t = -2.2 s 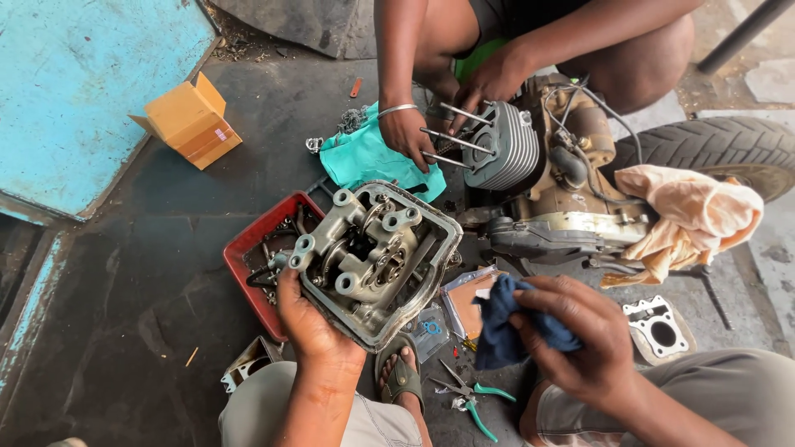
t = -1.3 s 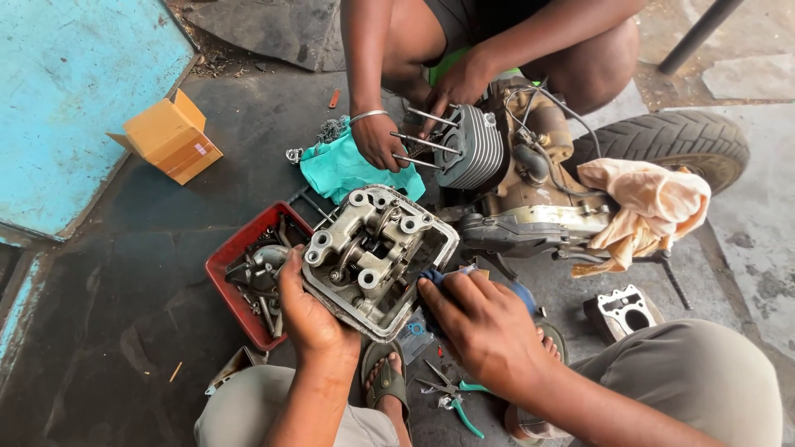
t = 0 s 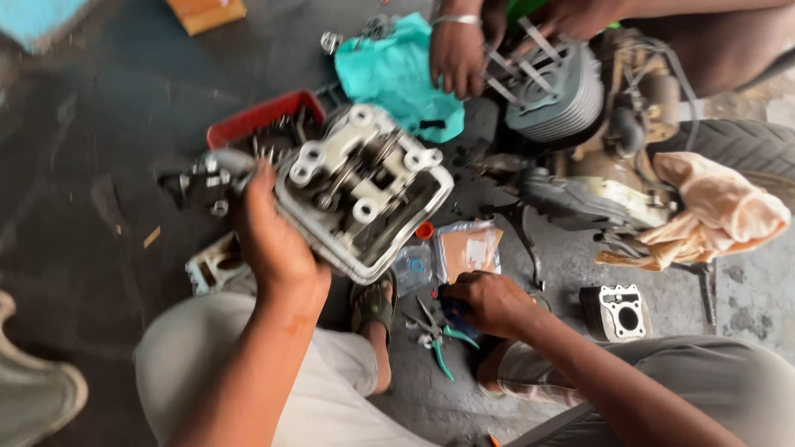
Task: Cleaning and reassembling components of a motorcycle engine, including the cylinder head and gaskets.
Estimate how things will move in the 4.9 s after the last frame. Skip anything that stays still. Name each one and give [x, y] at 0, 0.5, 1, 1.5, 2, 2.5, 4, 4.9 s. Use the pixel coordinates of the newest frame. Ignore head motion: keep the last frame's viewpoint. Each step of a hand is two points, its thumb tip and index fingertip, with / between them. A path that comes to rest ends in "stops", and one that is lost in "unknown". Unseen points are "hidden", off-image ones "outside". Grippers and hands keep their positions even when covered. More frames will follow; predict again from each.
metal cylinder head: [360, 190] [355, 187] [384, 186] [502, 216] [569, 221] [549, 230] [496, 185] [517, 180]
dark blue rag: [455, 308] [462, 316] [495, 346] [531, 326] [559, 319] [582, 334] [570, 205] [565, 338]
left hand: [257, 169]/[279, 154] [242, 167]/[270, 143] [261, 156]/[298, 141] [402, 148]/[430, 136] [486, 169]/[482, 138] [527, 300]/[581, 304] [496, 205]/[463, 150] [522, 184]/[493, 142]
right hand: [456, 316]/[441, 293] [466, 325]/[452, 306] [514, 319]/[536, 313] [616, 262]/[532, 220] [638, 240]/[571, 227] [640, 230]/[570, 230] [525, 237]/[556, 182] [547, 289]/[560, 278]

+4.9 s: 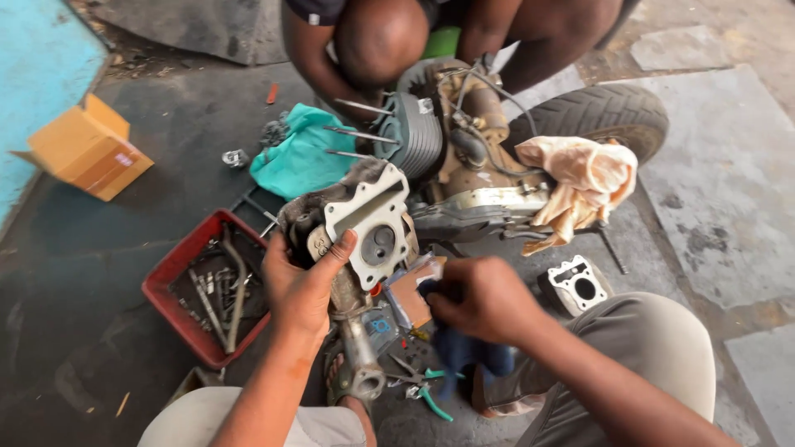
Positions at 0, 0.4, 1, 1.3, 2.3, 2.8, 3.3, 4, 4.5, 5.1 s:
metal cylinder head: [354, 230] [444, 216] [467, 226] [457, 220] [460, 218] [464, 213] [472, 210] [471, 216] [475, 217] [477, 226]
dark blue rag: [466, 341] [506, 284] [514, 240] [485, 238] [516, 210] [503, 224] [491, 235] [521, 315] [500, 271] [489, 270]
left hand: [354, 233]/[326, 206] [442, 206]/[424, 191] [478, 209]/[430, 192] [491, 207]/[444, 194] [488, 185]/[434, 175] [490, 180]/[434, 174] [485, 177]/[438, 173] [491, 179]/[440, 180] [493, 180]/[448, 192] [502, 192]/[447, 193]
right hand: [438, 303]/[447, 290] [508, 250]/[517, 256] [504, 240]/[522, 211] [488, 217]/[499, 199] [515, 219]/[516, 188] [503, 219]/[513, 193] [462, 245]/[458, 217] [531, 307]/[536, 286] [505, 248]/[515, 231] [483, 306]/[478, 292]

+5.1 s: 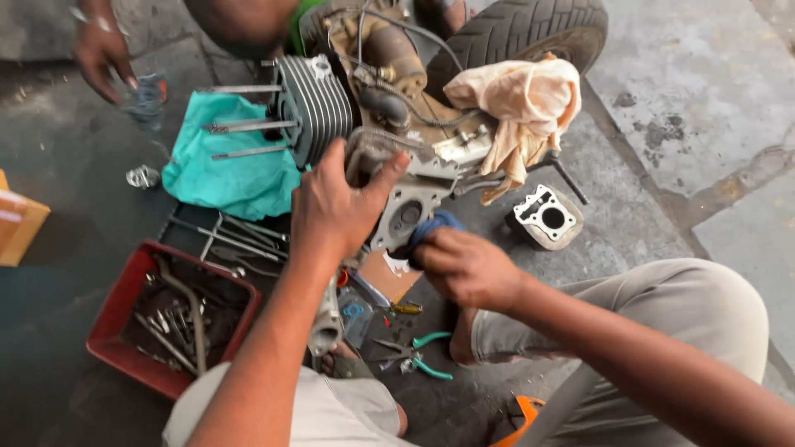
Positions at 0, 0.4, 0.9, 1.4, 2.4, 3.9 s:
metal cylinder head: [397, 196] [393, 177] [395, 186] [398, 181] [407, 179] [398, 184]
dark blue rag: [431, 233] [433, 231] [439, 209] [460, 228] [520, 254] [477, 320]
right hand: [436, 274]/[425, 261] [391, 257]/[382, 228] [453, 238]/[434, 219] [469, 230]/[481, 211] [471, 230]/[471, 208] [454, 223]/[445, 215]

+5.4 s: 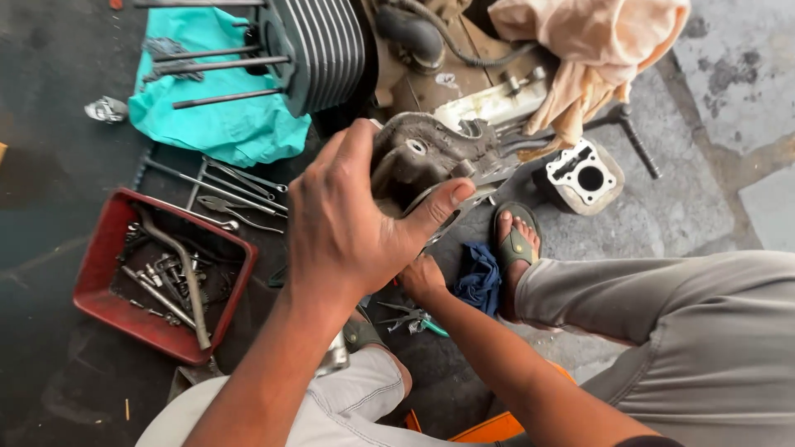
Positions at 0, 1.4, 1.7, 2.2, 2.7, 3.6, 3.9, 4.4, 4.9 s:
small yellow-handled screwdriver: hidden [440, 213] [433, 217] [422, 219] [427, 215] [426, 217] [404, 222] [388, 231] [382, 237]
left hand: [462, 192]/[386, 175] [444, 138]/[374, 162] [444, 145]/[373, 164] [446, 151]/[372, 160] [444, 156]/[373, 162] [444, 158]/[373, 163] [446, 158]/[373, 166] [442, 166]/[370, 168] [454, 180]/[381, 177]
right hand: [407, 273]/[407, 270] [449, 227]/[451, 213] [444, 229]/[446, 215] [433, 229]/[436, 227] [431, 229]/[432, 230] [425, 232]/[424, 240] [413, 234]/[407, 253] [406, 239]/[394, 265] [407, 243]/[391, 270]

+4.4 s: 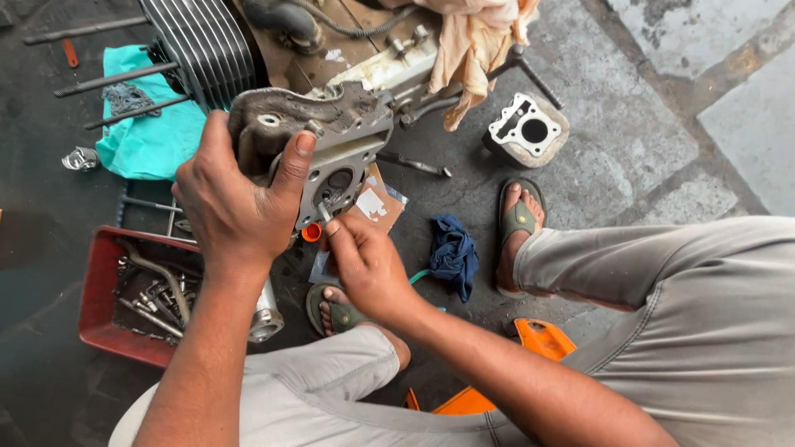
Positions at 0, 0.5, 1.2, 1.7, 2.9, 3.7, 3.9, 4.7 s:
small yellow-handled screwdriver: [329, 220] [323, 225] [345, 228] [344, 219] [337, 212] [335, 224] [336, 220] [330, 226]
right hand: [334, 223]/[330, 250] [333, 226]/[323, 255] [352, 235]/[342, 229] [341, 228]/[334, 242] [342, 228]/[339, 216] [336, 234]/[333, 245] [335, 233]/[333, 242] [326, 235]/[326, 244]

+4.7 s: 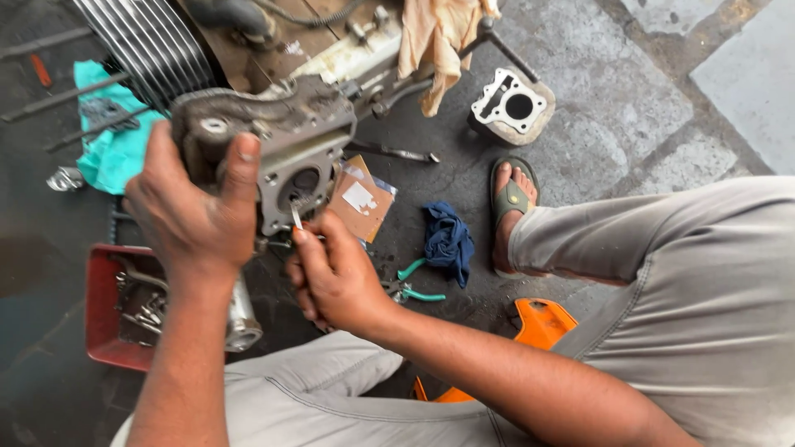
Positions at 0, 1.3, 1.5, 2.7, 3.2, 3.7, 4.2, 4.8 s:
metal cylinder head: [271, 149] [267, 164] [265, 157] [269, 160] [266, 148] [239, 164] [245, 160] [252, 165]
small yellow-handled screwdriver: [299, 225] [334, 215] [319, 214] [328, 197] [351, 182] [287, 140] [301, 129] [346, 146]
left hand: [255, 141]/[214, 164] [254, 144]/[219, 167] [262, 141]/[218, 167] [270, 137]/[224, 159] [251, 117]/[213, 139] [189, 132]/[195, 112] [237, 243]/[226, 191] [141, 104]/[126, 59]
right hand: [295, 235]/[299, 244] [331, 224]/[337, 234] [321, 218]/[331, 245] [330, 203]/[334, 231] [341, 187]/[368, 194] [291, 185]/[237, 71] [304, 173]/[254, 62] [293, 178]/[311, 150]

